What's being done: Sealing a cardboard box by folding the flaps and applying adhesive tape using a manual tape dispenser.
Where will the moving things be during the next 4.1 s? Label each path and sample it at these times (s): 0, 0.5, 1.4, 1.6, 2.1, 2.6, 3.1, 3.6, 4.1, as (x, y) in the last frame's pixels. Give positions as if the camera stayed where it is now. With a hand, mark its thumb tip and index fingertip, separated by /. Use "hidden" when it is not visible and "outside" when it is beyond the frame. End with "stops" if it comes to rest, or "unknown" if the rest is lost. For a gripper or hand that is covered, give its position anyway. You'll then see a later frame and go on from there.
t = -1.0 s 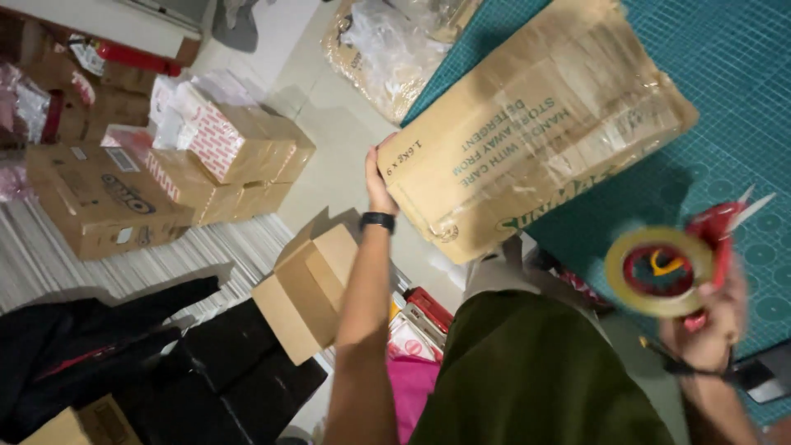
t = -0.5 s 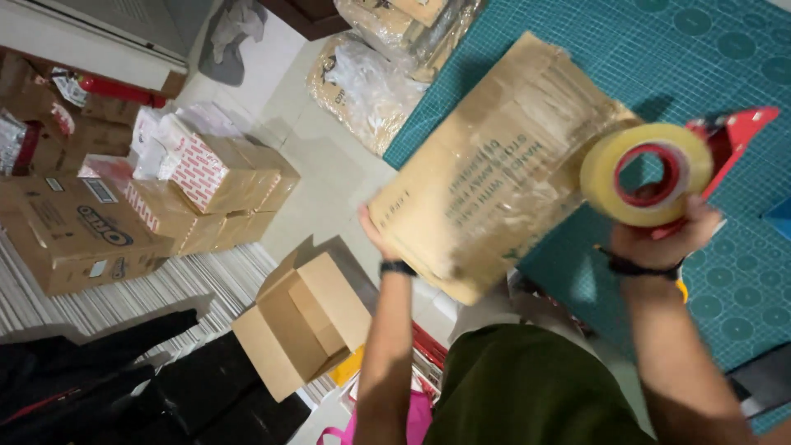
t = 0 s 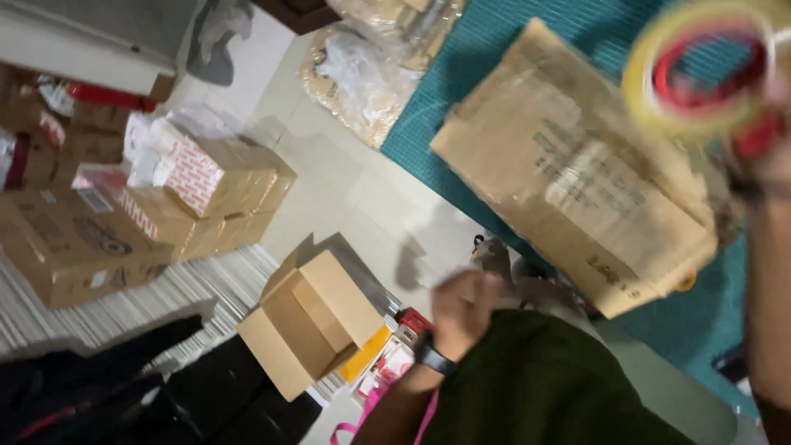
taped brown cardboard box: (578, 169) (584, 179) (584, 179) (584, 179) (584, 179) (597, 169) (596, 179) stops
red tape dispenser with clear tape roll: (717, 74) (658, 412) (612, 373) (661, 384) (637, 337) (613, 314) (636, 320) (649, 338) (635, 403)
left hand: (497, 279)/(502, 281) (714, 366)/(702, 329) (576, 310)/(579, 312) (530, 237)/(542, 239) (570, 246)/(522, 201) (623, 282)/(650, 257) (631, 308)/(655, 282) (665, 318)/(637, 274) (621, 360)/(625, 353)
right hand: (763, 89)/(765, 66) outside/(697, 405) (609, 423)/(616, 374) (648, 433)/(661, 383) (624, 375)/(639, 340) (601, 350)/(615, 318) (628, 354)/(639, 309) (647, 361)/(655, 342) outside/(640, 399)

